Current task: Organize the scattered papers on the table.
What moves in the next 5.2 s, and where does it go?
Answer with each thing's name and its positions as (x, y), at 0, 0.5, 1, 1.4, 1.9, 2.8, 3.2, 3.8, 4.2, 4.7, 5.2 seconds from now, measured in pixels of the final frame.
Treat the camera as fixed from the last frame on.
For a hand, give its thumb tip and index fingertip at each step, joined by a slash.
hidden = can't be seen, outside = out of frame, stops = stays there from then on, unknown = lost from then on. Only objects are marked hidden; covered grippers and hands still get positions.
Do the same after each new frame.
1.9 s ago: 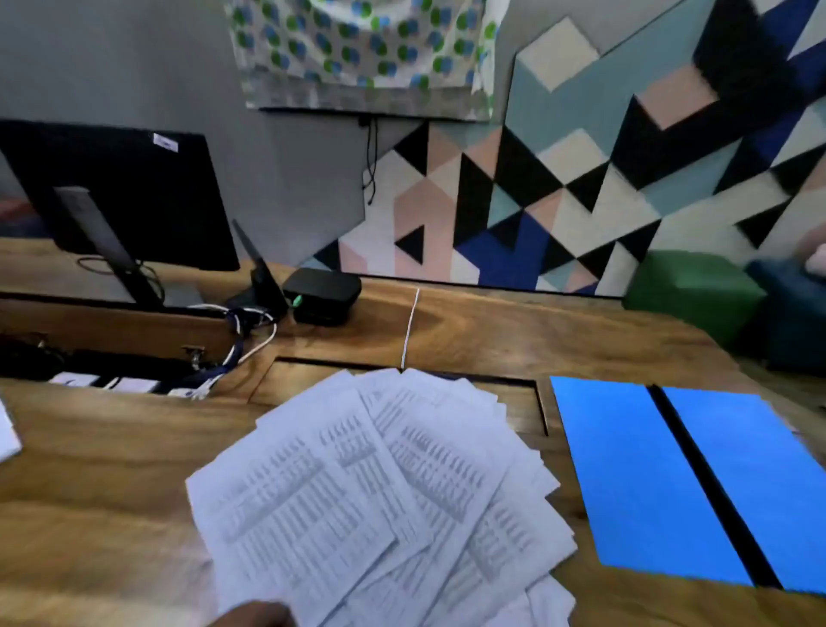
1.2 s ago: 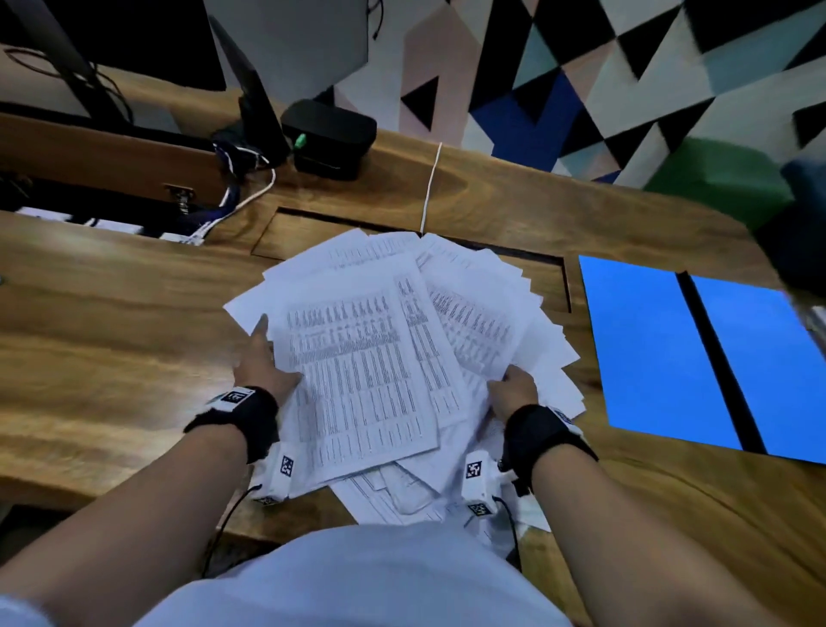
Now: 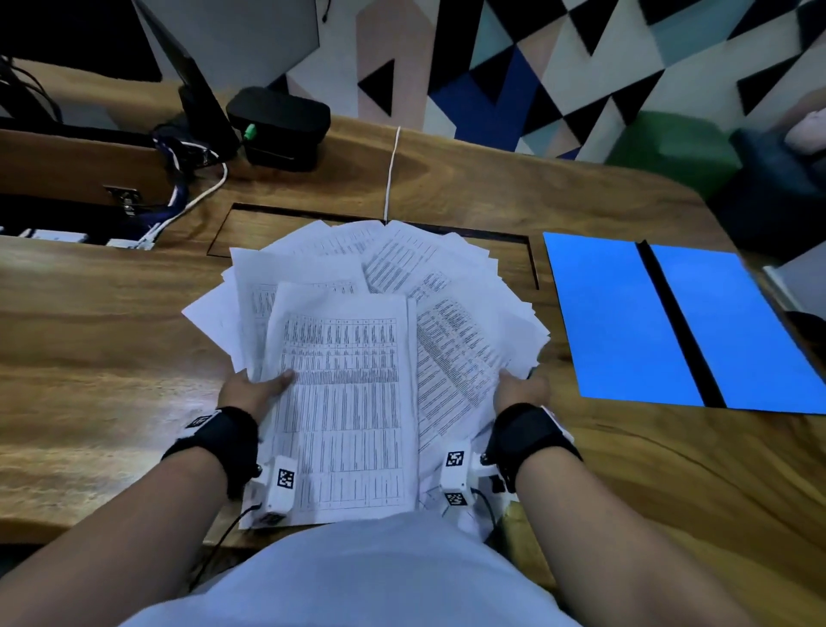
stack of printed papers: (343, 401) (389, 389) (341, 388) (346, 345) (406, 365) (352, 383) (334, 393) (321, 392) (401, 385) (371, 385) (358, 394)
left hand: (301, 362)/(261, 368) (356, 365)/(335, 346) (298, 363)/(285, 362) (302, 311)/(291, 314) (364, 321)/(356, 330) (269, 369)/(250, 360) (277, 373)/(266, 369) (270, 371)/(250, 364) (319, 368)/(302, 350) (328, 385)/(307, 358) (316, 384)/(312, 369)
right hand: (506, 370)/(525, 371) (458, 348)/(447, 355) (457, 339)/(481, 340) (488, 349)/(485, 351) (486, 320)/(481, 323) (392, 347)/(403, 338) (359, 378)/(373, 367) (359, 370)/(385, 319) (445, 348)/(456, 340) (427, 352)/(426, 349) (483, 279)/(487, 298)

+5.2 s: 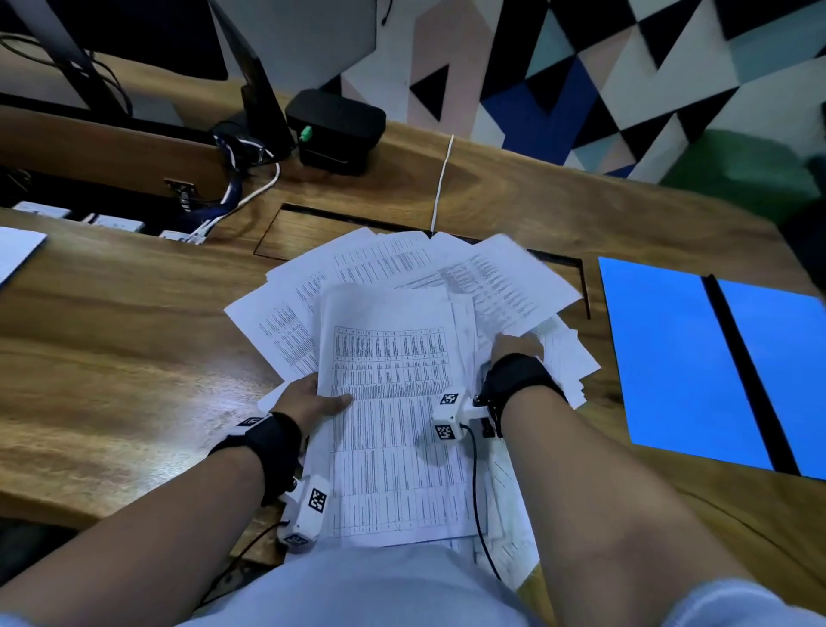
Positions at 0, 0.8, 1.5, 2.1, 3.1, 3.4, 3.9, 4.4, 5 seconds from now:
stack of printed papers: (391, 414) (411, 410) (353, 388) (379, 391) (366, 374) (349, 374) (367, 385) (375, 383) (398, 423)
left hand: (350, 400)/(347, 382) (358, 366)/(352, 374) (300, 404)/(292, 370) (330, 395)/(316, 373) (314, 394)/(305, 363) (293, 400)/(282, 367) (305, 401)/(304, 372) (323, 397)/(312, 366) (368, 359)/(356, 364)
right hand: (535, 307)/(536, 325) (484, 370)/(479, 361) (502, 364)/(504, 378) (514, 365)/(529, 368) (480, 396)/(509, 392) (483, 423)/(499, 409) (564, 364)/(567, 362) (580, 310)/(584, 311) (574, 375)/(580, 363)

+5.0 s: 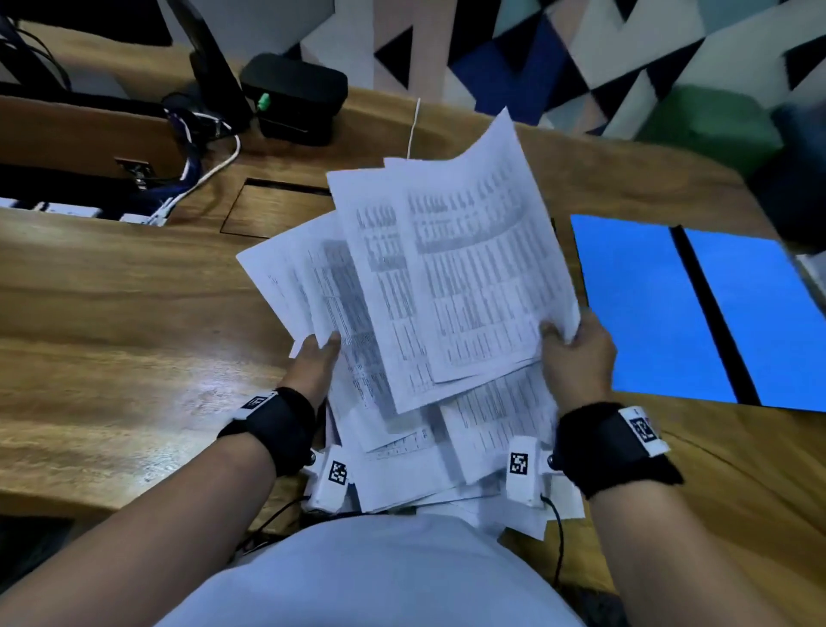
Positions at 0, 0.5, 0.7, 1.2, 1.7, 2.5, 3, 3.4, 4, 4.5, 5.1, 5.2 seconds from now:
stack of printed papers: (381, 388) (422, 356) (424, 355) (411, 345) (380, 349) (400, 360) (419, 371) (418, 369) (457, 365) (443, 380) (389, 374) (388, 374)
printed table sheets: hidden hidden hidden hidden hidden hidden hidden hidden hidden hidden (511, 295) (519, 268)
left hand: (345, 326)/(334, 334) (344, 366)/(330, 344) (344, 368)/(333, 344) (361, 380)/(340, 344) (333, 362)/(321, 350) (349, 385)/(336, 359) (375, 396)/(355, 380) (362, 395)/(344, 381) (376, 354)/(355, 361) (405, 387)/(370, 359) (338, 389)/(328, 363) (337, 391)/(327, 363)
right hand: (547, 324)/(552, 313) (538, 389)/(554, 368) (526, 360)/(524, 356) (478, 351)/(482, 338) (525, 371)/(568, 372) (539, 372)/(548, 366) (497, 351)/(505, 337) (543, 325)/(555, 319) (536, 294)/(551, 286) (506, 360)/(512, 340) (511, 332)/(517, 329) (530, 322)/(527, 322)

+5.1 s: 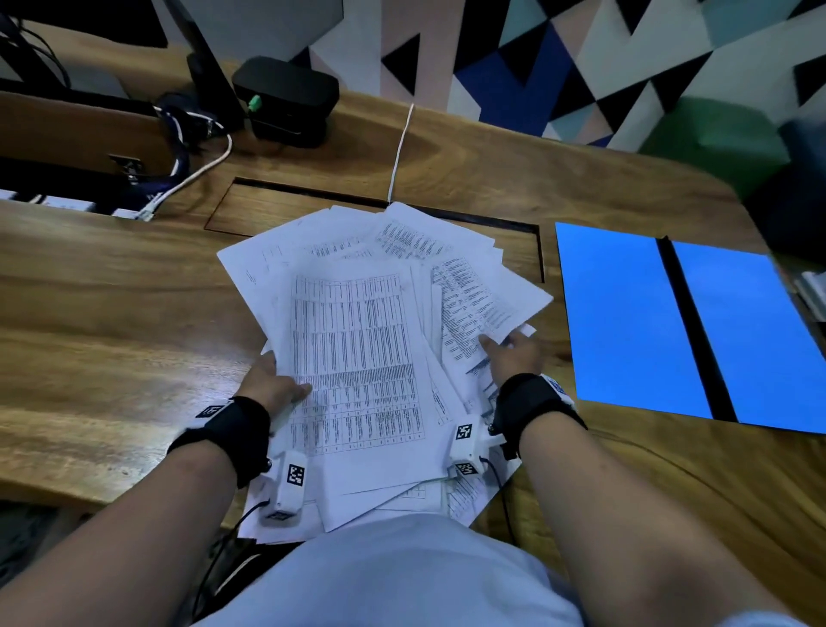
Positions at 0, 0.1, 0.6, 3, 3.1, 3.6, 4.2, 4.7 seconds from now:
stack of printed papers: (359, 375) (358, 375) (364, 375) (392, 380) (396, 389) (402, 388) (392, 405) (431, 403)
printed table sheets: (484, 300) (492, 273) (492, 258) (611, 146) (557, 203) (610, 159) (499, 326) (450, 403)
left hand: (305, 388)/(298, 361) (305, 389)/(297, 361) (316, 391)/(294, 365) (335, 387)/(312, 319) (329, 386)/(321, 311) (332, 389)/(353, 347) (343, 347)/(355, 347) (324, 343)/(325, 359)
right hand: (482, 337)/(490, 335) (500, 327)/(499, 328) (543, 301)/(540, 272) (689, 100)/(690, 105) (646, 216)/(639, 217) (716, 136)/(732, 120) (580, 312)/(580, 314) (523, 361)/(523, 363)

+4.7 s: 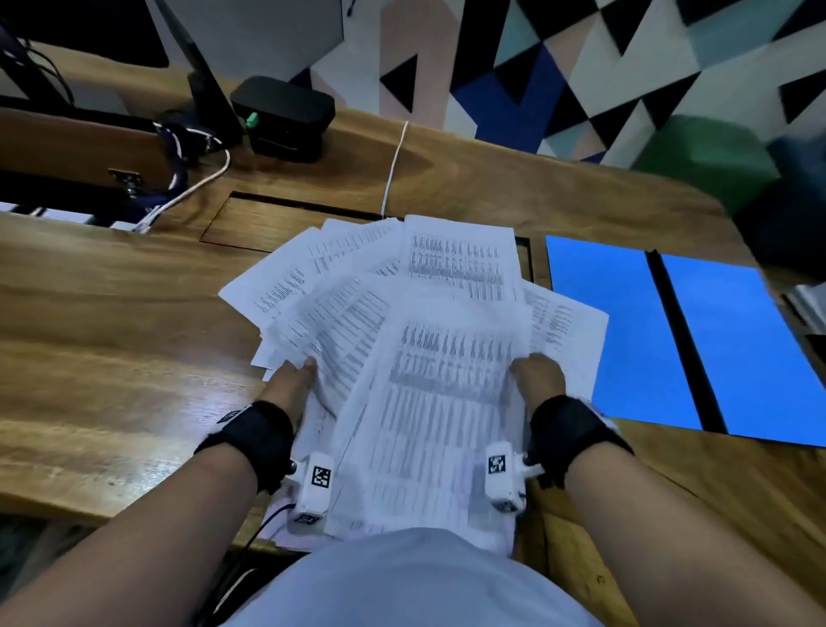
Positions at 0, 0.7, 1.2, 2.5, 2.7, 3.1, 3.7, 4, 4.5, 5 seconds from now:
stack of printed papers: (419, 414) (422, 415) (395, 414) (394, 444) (401, 422) (394, 397) (392, 391) (386, 406) (362, 394) (342, 382)
printed table sheet: hidden hidden hidden (585, 349) (585, 349) (585, 349) (581, 338) (569, 347) (571, 337) (518, 279)
left hand: (314, 353)/(315, 369) (323, 338)/(324, 346) (342, 400)/(312, 364) (340, 368)/(352, 361) (357, 353)/(361, 354) (348, 376)/(343, 375) (337, 391)/(323, 359) (336, 413)/(312, 378) (317, 405)/(300, 371) (293, 395)/(276, 365)
right hand: (512, 372)/(512, 373) (495, 348)/(503, 322) (550, 370)/(614, 380) (557, 351)/(563, 335) (469, 410)/(475, 400) (501, 389)/(500, 419) (569, 359)/(603, 346) (571, 377)/(629, 357) (610, 338)/(625, 343) (493, 309)/(528, 323)

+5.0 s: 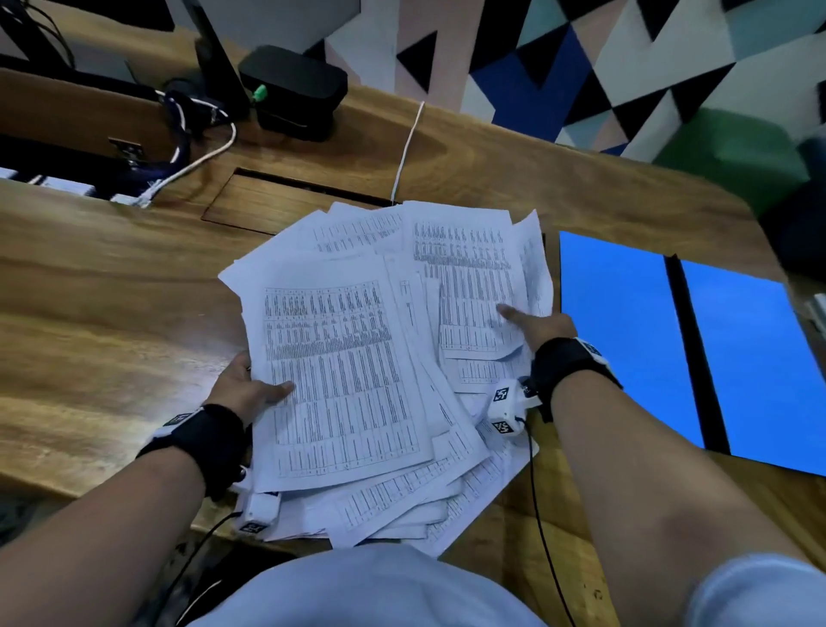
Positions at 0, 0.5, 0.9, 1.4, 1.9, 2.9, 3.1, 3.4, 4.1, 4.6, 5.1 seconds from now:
stack of printed papers: (342, 375) (348, 380) (362, 394) (341, 396) (308, 389) (374, 392) (385, 398) (405, 392) (473, 374) (469, 374) (458, 405)
printed table sheet: (532, 278) (605, 183) hidden hidden hidden hidden hidden hidden hidden hidden hidden
printed table sheet: (465, 278) (466, 190) (336, 405) hidden hidden hidden hidden hidden hidden hidden hidden
printed table sheet: hidden hidden hidden hidden hidden hidden hidden (375, 248) (367, 268) (387, 231) (349, 142)
left hand: (291, 386)/(275, 353) (290, 377)/(275, 350) (312, 360)/(296, 336) (293, 398)/(273, 360) (259, 393)/(243, 383) (308, 372)/(300, 370) (312, 380)/(294, 384) (341, 373)/(330, 374) (361, 313)/(319, 301) (372, 273)/(359, 267) (282, 117)/(276, 116)
right hand: (503, 308)/(539, 324) (547, 284)/(562, 271) (433, 407)/(452, 386) (488, 324)/(511, 311) (480, 323)/(506, 323) (500, 342)/(507, 352) (495, 375)/(503, 377) (496, 343)/(488, 364) (505, 389)/(525, 374) (500, 394)/(524, 374) (509, 395)/(536, 369)

